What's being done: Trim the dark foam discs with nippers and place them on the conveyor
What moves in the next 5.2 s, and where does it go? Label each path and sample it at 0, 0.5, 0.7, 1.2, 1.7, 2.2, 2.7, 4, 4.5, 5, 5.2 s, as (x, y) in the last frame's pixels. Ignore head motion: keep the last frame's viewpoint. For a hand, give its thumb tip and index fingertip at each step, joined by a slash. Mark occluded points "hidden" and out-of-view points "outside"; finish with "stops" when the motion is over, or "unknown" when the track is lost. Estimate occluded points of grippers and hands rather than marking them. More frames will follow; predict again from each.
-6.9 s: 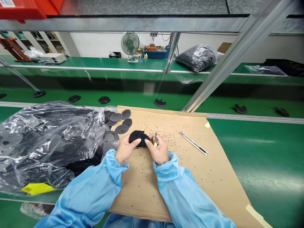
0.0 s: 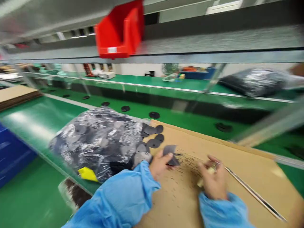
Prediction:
metal nippers with pale yellow handles: (209, 172) (189, 167) (190, 168) (188, 168) (194, 168) (183, 172) (178, 173) (165, 139) (176, 148) (194, 161) (208, 172)
curved black plastic part: (171, 155) (172, 156) (172, 156) (172, 157) (174, 153) (172, 162) (173, 163) (185, 179) (180, 163) (172, 152) (169, 151)
dark foam disc: (154, 143) (154, 143) (154, 143) (154, 143) (154, 143) (154, 143) (154, 143) (159, 139) (170, 146) (186, 158) (198, 166)
left hand: (175, 153)/(175, 152) (175, 155)/(172, 154) (175, 156)/(172, 155) (175, 156)/(171, 156) (174, 154)/(170, 150) (176, 156)/(175, 155) (178, 157)/(175, 156) (181, 181)/(189, 174) (182, 174)/(186, 168) (178, 159)/(174, 155) (176, 155)/(173, 153)
right hand: (199, 163)/(207, 156) (189, 170)/(189, 159) (188, 170)/(188, 160) (189, 170)/(185, 162) (192, 169)/(190, 160) (183, 174)/(180, 163) (180, 177)/(175, 165) (163, 142)/(160, 137) unknown

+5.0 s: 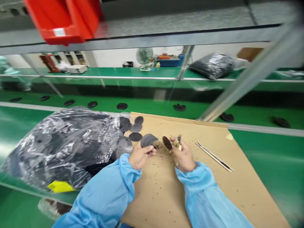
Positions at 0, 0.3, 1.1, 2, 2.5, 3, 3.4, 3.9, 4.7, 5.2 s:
metal nippers with pale yellow handles: (168, 145) (178, 151) (171, 149) (169, 152) (170, 152) (171, 151) (167, 158) (166, 160) (168, 157) (179, 152)
curved black plastic part: (149, 141) (142, 140) (145, 145) (149, 150) (150, 150) (150, 151) (151, 149) (151, 151) (151, 149) (138, 115)
dark foam disc: (159, 144) (166, 149) (158, 148) (155, 150) (154, 151) (154, 152) (153, 148) (152, 149) (152, 148) (139, 114)
left hand: (154, 146)/(152, 143) (152, 143)/(150, 141) (157, 149)/(155, 144) (160, 153)/(160, 148) (161, 155)/(160, 150) (160, 153)/(157, 148) (157, 149)/(157, 145) (155, 148)/(157, 149) (156, 148)/(159, 149) (148, 117)/(146, 112)

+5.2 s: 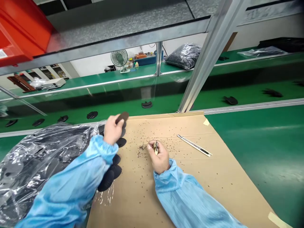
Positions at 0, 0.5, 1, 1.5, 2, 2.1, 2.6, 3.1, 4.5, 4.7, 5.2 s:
metal nippers with pale yellow handles: (156, 148) (156, 149) (159, 147) (150, 151) (139, 155) (139, 155) (140, 154) (144, 152) (138, 159) stops
curved black plastic part: (122, 118) (117, 110) stops
dark foam disc: (123, 118) (117, 110) stops
curved black plastic part: (146, 104) (148, 104) (150, 103) (124, 150) (122, 151) (122, 151) (123, 151) (124, 147) (124, 154) stops
left hand: (123, 121)/(122, 116) (148, 105)/(141, 102) (149, 105)/(145, 96) (126, 142)/(126, 140) (125, 144)/(126, 142) (125, 144)/(126, 143) (125, 144)/(125, 144) (128, 146)/(125, 139) (127, 146)/(128, 143) (129, 147)/(130, 144) (130, 148)/(131, 145)
right hand: (149, 145)/(149, 144) (151, 145)/(151, 146) (151, 144)/(153, 140) (144, 150)/(145, 139) (137, 157)/(135, 148) (137, 157)/(135, 148) (145, 155)/(138, 147) (143, 152)/(140, 145) (138, 160)/(135, 152) stops

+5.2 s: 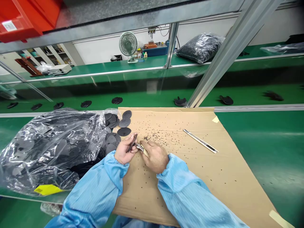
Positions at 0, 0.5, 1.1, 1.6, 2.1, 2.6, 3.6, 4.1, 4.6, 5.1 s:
metal nippers with pale yellow handles: (142, 149) (142, 150) (154, 140) (130, 131) (124, 131) (126, 131) (145, 135) (141, 149) (157, 142) (153, 140)
curved black plastic part: (133, 142) (133, 143) (135, 140) (132, 160) (135, 160) (134, 159) (120, 127) (124, 132) (136, 140) (134, 140)
dark foam disc: (124, 132) (124, 132) (124, 132) (124, 132) (117, 132) (122, 131) (142, 148) (141, 151) (147, 146) (142, 140)
left hand: (136, 137)/(137, 134) (136, 136)/(136, 134) (135, 134)/(135, 133) (132, 150)/(137, 146) (134, 150)/(140, 146) (133, 151)/(140, 147) (117, 129)/(116, 125) (129, 133)/(126, 128) (143, 143)/(142, 136) (140, 140)/(139, 134)
right hand: (142, 151)/(139, 143) (145, 154)/(140, 147) (152, 141)/(150, 134) (128, 136)/(126, 129) (122, 134)/(122, 128) (125, 134)/(123, 128) (144, 138)/(142, 133) (148, 153)/(138, 149) (149, 143)/(150, 137) (145, 141)/(147, 140)

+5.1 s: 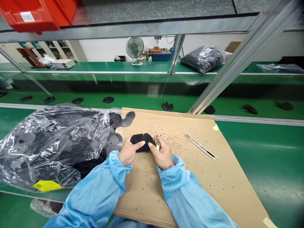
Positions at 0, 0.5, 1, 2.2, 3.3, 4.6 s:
metal nippers with pale yellow handles: (157, 142) (158, 145) (155, 143) (156, 147) (157, 145) (158, 149)
curved black plastic part: (138, 141) (140, 143) (141, 143) (141, 142) (141, 143) (146, 145)
left hand: (145, 142)/(143, 136) (147, 144)/(147, 141) (147, 145)/(145, 140) (142, 136)/(142, 137) (146, 145)/(142, 140) (145, 141)/(148, 144)

